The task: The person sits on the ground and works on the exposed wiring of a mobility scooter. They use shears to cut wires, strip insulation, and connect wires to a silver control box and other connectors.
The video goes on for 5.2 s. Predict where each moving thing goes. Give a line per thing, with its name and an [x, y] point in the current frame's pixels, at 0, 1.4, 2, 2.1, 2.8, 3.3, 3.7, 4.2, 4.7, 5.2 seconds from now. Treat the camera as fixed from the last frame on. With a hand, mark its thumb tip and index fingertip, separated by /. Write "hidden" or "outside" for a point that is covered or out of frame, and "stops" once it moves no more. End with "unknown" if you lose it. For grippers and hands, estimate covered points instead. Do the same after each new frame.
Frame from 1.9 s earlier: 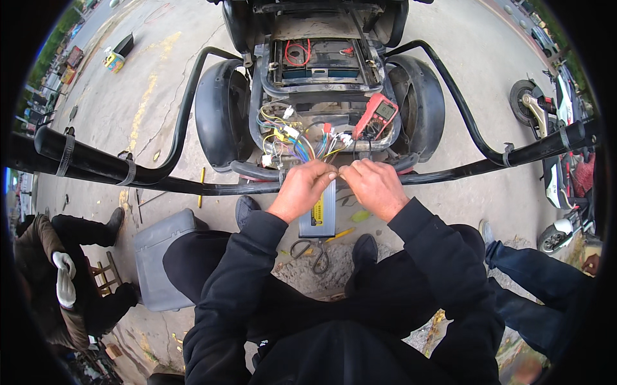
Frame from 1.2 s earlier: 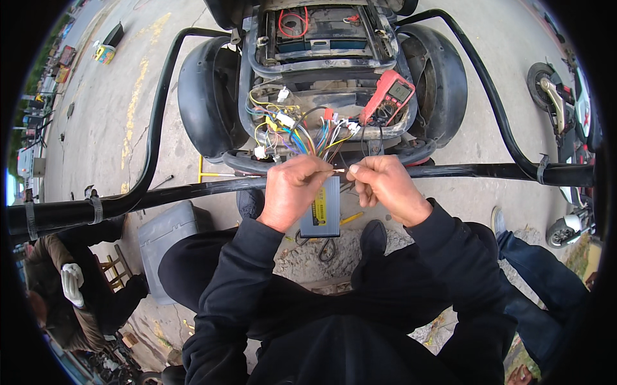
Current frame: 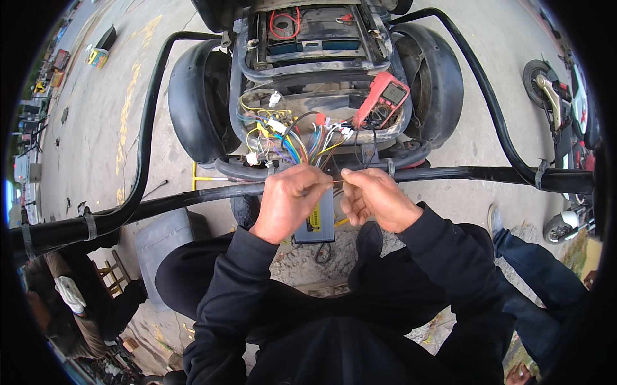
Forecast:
left hand: [325, 186]/[326, 182] [326, 182]/[326, 177] [328, 182]/[328, 178] [328, 182]/[328, 177] [320, 164]/[326, 155] [326, 180]/[328, 174] [327, 185]/[333, 173] [328, 185]/[331, 178] [324, 182]/[327, 175] [326, 180]/[328, 172]
right hand: [345, 167]/[344, 196] [341, 182]/[350, 180] [345, 173]/[356, 181] [341, 178]/[355, 175] [356, 157]/[365, 161] [345, 186]/[336, 172] [349, 186]/[349, 179] [341, 182]/[342, 199] [347, 188]/[345, 179] [348, 181]/[351, 183]

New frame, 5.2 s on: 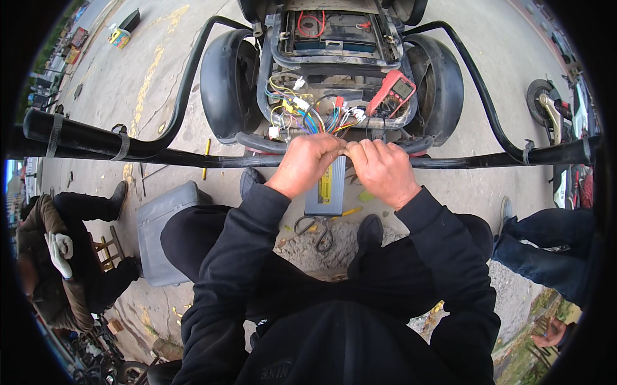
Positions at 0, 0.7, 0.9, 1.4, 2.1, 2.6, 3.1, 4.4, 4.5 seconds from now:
multicolored controller wire bundle: [328, 121] [327, 122] [327, 122] [327, 121] [328, 122] [338, 125] [343, 120] [335, 120] [335, 119]
left hand: [340, 153]/[343, 147] [340, 154]/[342, 149] [340, 153]/[342, 148] [340, 149]/[341, 144] [337, 153]/[337, 149] [328, 121]/[328, 118] [339, 131]/[333, 132] [345, 149]/[345, 145] [345, 150]/[344, 145]
right hand: [360, 156]/[362, 156] [355, 160]/[355, 146] [352, 155]/[360, 153] [348, 156]/[359, 146] [360, 133]/[364, 161] [368, 112]/[366, 110] [367, 121]/[362, 106] [359, 146]/[363, 142] [359, 147]/[365, 145]

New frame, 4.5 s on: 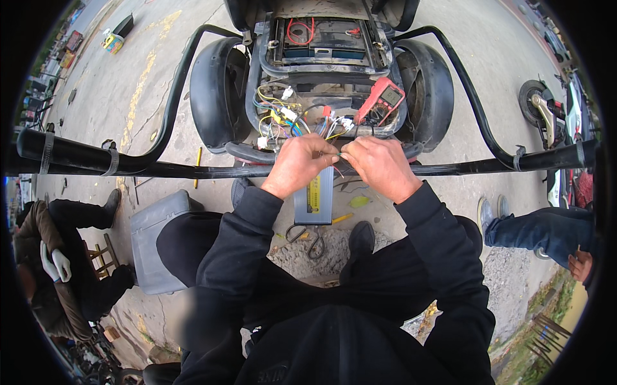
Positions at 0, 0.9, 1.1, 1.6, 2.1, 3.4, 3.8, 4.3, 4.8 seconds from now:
left hand: [333, 160]/[333, 155] [334, 162]/[332, 158] [334, 162]/[333, 158] [332, 162]/[331, 157] [332, 161]/[333, 156] [331, 160]/[331, 154] [329, 154]/[332, 143] [327, 145]/[324, 144] [333, 149]/[333, 148]
right hand: [347, 157]/[353, 154] [356, 163]/[346, 144] [353, 165]/[349, 154] [353, 154]/[356, 156] [343, 153]/[348, 166] [342, 157]/[348, 159] [353, 145]/[362, 132] [351, 139]/[353, 121] [342, 141]/[345, 138]

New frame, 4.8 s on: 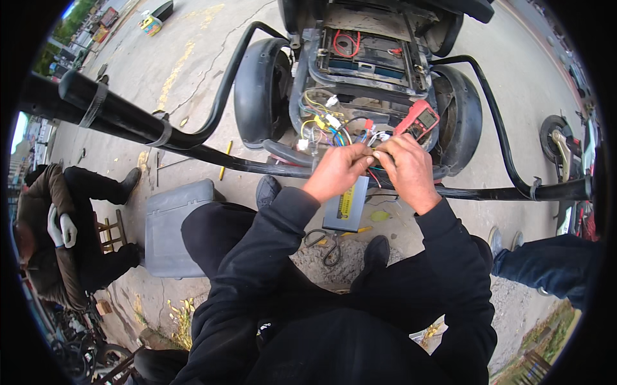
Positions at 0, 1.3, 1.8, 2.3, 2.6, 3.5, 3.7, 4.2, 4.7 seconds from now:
multicolored controller wire bundle: [364, 142] [376, 139] [371, 130] [374, 137] [372, 143] [356, 149] stops
left hand: [371, 160]/[370, 160] [378, 157]/[376, 153] [383, 154]/[382, 151] [375, 160]/[373, 156] [360, 158]/[362, 153] [307, 134]/[310, 137] [305, 133]/[303, 134] [274, 104]/[266, 91] [292, 193]/[287, 168]
right hand: [381, 154]/[384, 151] [390, 149]/[396, 151] [396, 154]/[388, 141] [386, 154]/[394, 159] [414, 151]/[409, 169] [356, 312]/[359, 310] [351, 308]/[353, 306] [359, 341]/[366, 337] [390, 327]/[394, 316]

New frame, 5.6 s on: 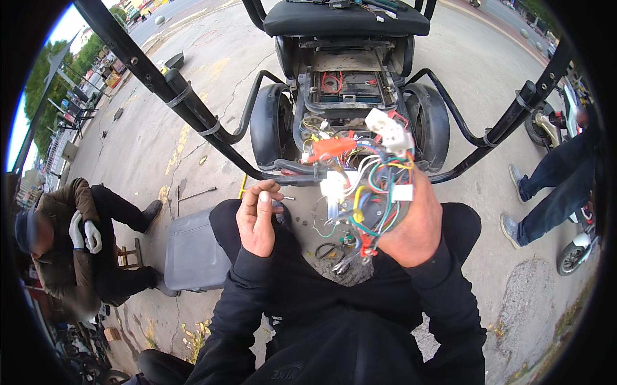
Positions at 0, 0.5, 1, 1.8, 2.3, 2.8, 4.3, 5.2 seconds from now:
old metal controller with tangled wires: [378, 193] [318, 263] [319, 261] [341, 254] stops
multicolored controller wire bundle: [343, 153] [343, 153] [343, 153] [343, 153] [343, 153] [338, 161] [353, 159] [352, 162]
left hand: [268, 194]/[276, 183] [255, 198]/[256, 191] [286, 170]/[286, 161] [312, 156]/[312, 156] [304, 151]/[303, 147] [307, 149]/[309, 146] [312, 153]/[321, 145] [300, 160]/[304, 154]
right hand: [363, 222]/[400, 166] [320, 281]/[329, 256] [319, 276]/[323, 271] [347, 127]/[346, 123] [357, 123]/[355, 117] [324, 143]/[335, 134] [342, 141]/[355, 129] [340, 142]/[355, 126]

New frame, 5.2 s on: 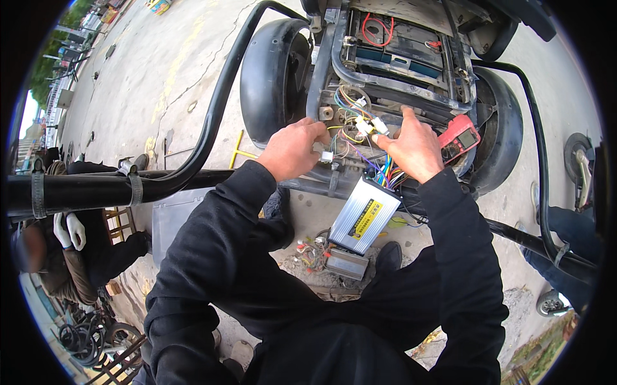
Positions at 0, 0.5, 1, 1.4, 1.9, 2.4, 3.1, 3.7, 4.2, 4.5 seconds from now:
left hand: [313, 154]/[321, 144] [329, 145]/[317, 144] [310, 127]/[311, 123] [320, 142]/[319, 143] [324, 128]/[316, 133] [321, 138]/[313, 138] [306, 147]/[305, 146] [326, 134]/[326, 119] [345, 118]/[343, 113] [340, 125]/[339, 120]

